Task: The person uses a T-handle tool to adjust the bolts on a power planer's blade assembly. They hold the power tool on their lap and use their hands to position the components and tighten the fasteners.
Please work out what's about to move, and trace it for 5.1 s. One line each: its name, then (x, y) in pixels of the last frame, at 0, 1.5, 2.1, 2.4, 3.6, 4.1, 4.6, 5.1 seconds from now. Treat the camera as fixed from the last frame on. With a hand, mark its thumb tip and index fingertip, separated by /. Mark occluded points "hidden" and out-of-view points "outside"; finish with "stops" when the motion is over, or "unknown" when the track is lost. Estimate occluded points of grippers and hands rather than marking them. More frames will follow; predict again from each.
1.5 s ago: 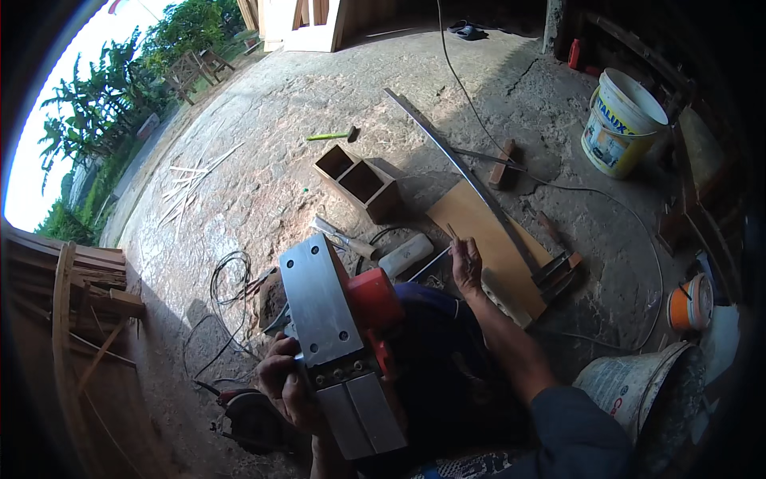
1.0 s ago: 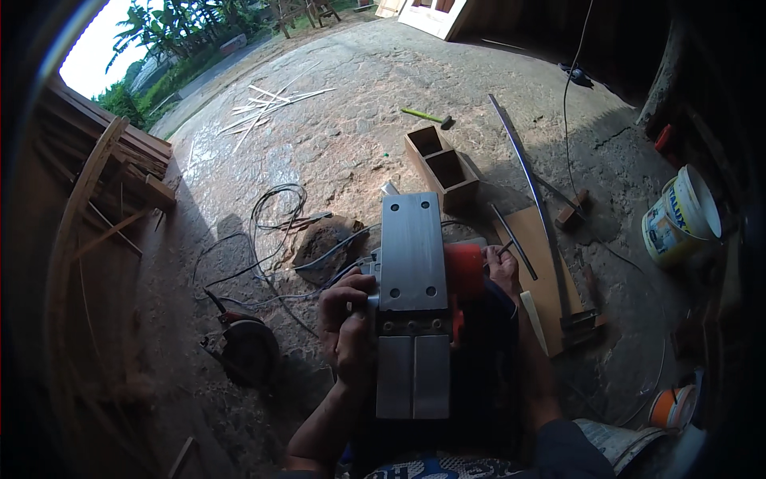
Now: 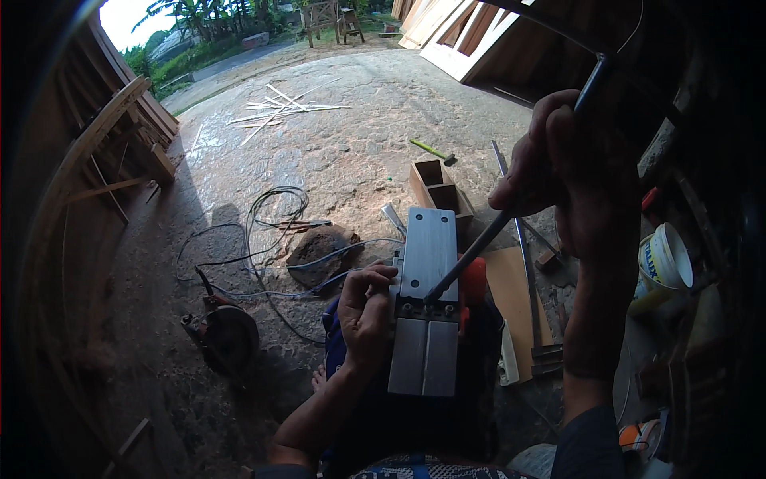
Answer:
metal T-handle socket wrench: (545, 162) (492, 157) (494, 171) (484, 180) (491, 170) (482, 172) (476, 177) (477, 170)
right hand: (560, 110)/(526, 121) (413, 164)/(439, 162) (488, 202)/(445, 177) (428, 207)/(464, 201) (473, 176)/(451, 146) (445, 181)/(440, 158) (446, 193)/(445, 176) (452, 190)/(443, 163)

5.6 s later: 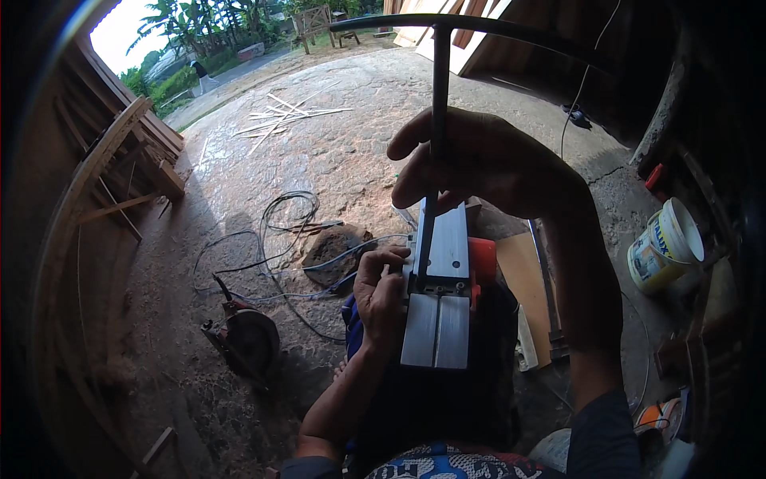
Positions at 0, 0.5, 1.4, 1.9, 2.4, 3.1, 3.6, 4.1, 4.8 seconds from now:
metal T-handle socket wrench: (437, 150) (441, 152) (443, 150) (453, 159) (446, 155) (435, 160) (510, 144) (511, 156) (502, 156)
right hand: (423, 171)/(395, 151) (400, 148)/(406, 151) (419, 168)/(409, 152) (412, 183)/(443, 178) (411, 186)/(434, 181) (412, 190)/(424, 179) (495, 146)/(482, 139) (498, 174)/(475, 158) (482, 148)/(467, 143)

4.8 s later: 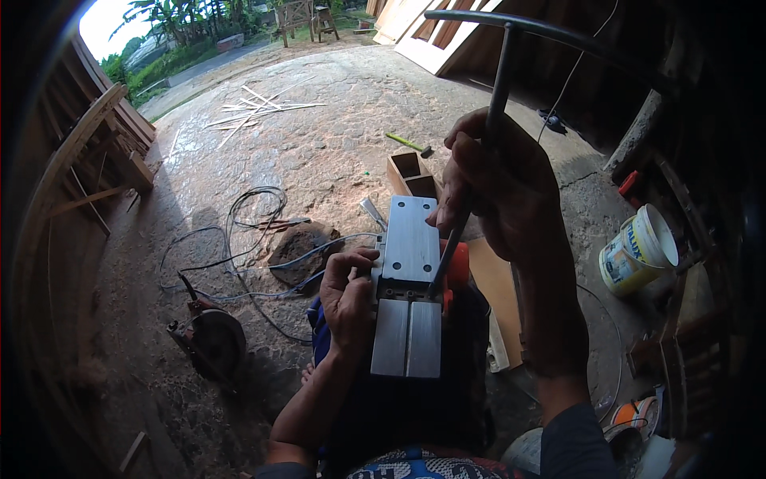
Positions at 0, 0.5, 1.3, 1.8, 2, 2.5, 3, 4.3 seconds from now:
metal T-handle socket wrench: (485, 156) (493, 161) (506, 168) (518, 163) (505, 173) (500, 166) (503, 166) (487, 164)
right hand: (465, 147)/(447, 140) (473, 187)/(464, 166) (471, 203)/(474, 188) (568, 94)/(473, 94) (548, 94)/(484, 85) (475, 112)/(448, 113) (480, 138)/(486, 124) (453, 97)/(476, 109)

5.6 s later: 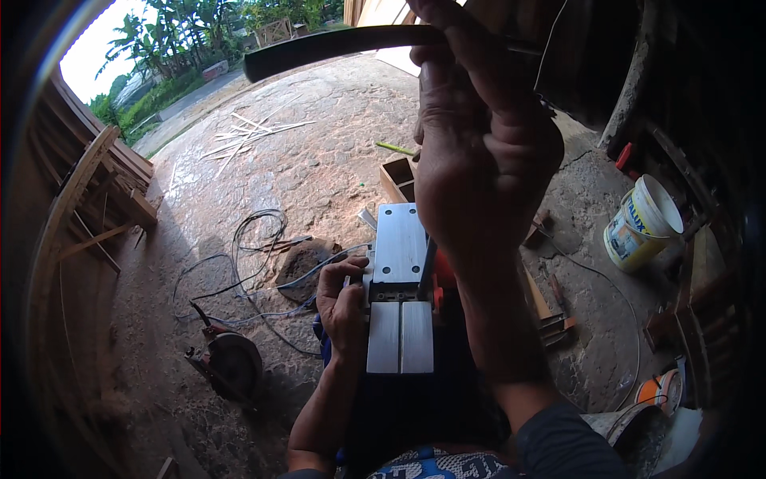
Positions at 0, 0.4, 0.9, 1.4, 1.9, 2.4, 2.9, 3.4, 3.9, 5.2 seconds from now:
metal T-handle socket wrench: (437, 162) (434, 157) (425, 156) (433, 157) (423, 156) (433, 149) (416, 166) (421, 151) (406, 166) (398, 141)
right hand: (425, 55)/outside (466, 54)/(420, 20) (429, 58)/(423, 15) (412, 52)/(433, 7) (450, 47)/(403, 30) (444, 28)/(433, 33) (412, 62)/(390, 43) (381, 79)/(345, 18) (437, 33)/(393, 18) (378, 82)/outside

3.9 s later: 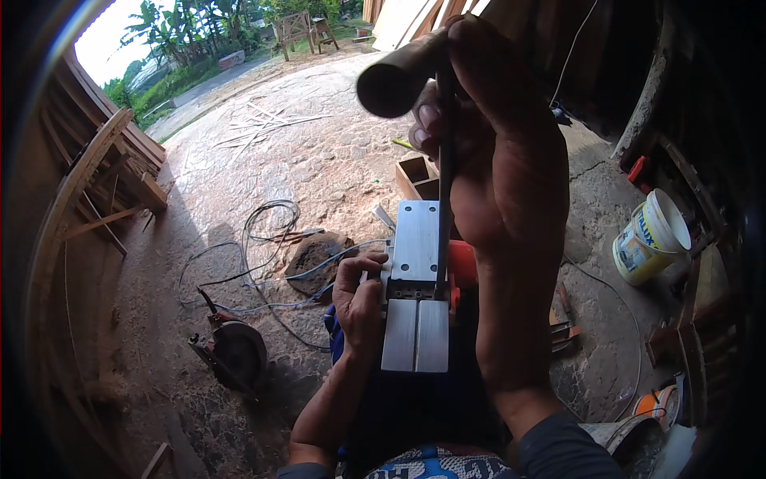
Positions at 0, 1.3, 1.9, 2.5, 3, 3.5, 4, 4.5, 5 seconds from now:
metal T-handle socket wrench: (446, 162) (444, 135) (457, 160) (497, 154) (458, 157) (480, 160) (476, 150) (485, 142) (489, 151)
right hand: (489, 34)/(442, 14) (423, 75)/outside (477, 48)/(431, 48) (450, 81)/(480, 31) (493, 57)/(434, 29) (514, 61)/(451, 20) (510, 42)/(455, 50) (442, 63)/(434, 39) (492, 37)/(471, 51)

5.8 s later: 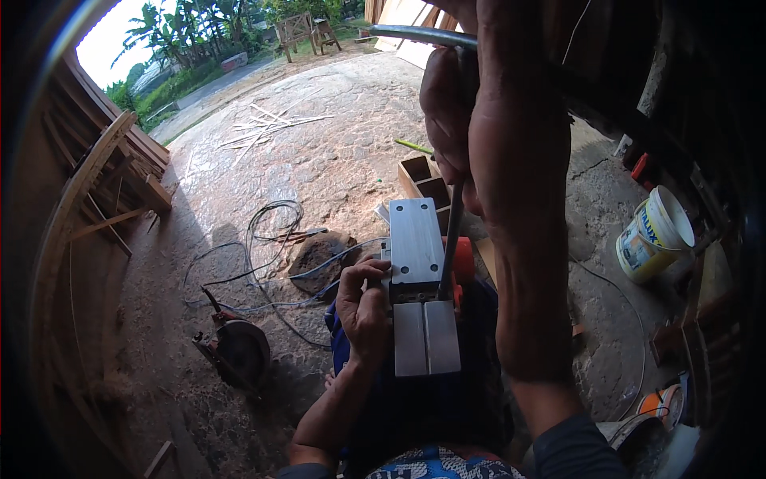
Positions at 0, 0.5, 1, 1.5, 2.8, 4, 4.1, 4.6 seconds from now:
metal T-handle socket wrench: (463, 156) (465, 152) (446, 152) (455, 153) (418, 155) (492, 216) (492, 215) (489, 222)
right hand: outside/(458, 57) outside/(504, 35) outside/(447, 51) outside/(454, 35) (381, 45)/(392, 36) (465, 226)/(442, 205) (463, 227)/(440, 204) (462, 234)/(433, 209)

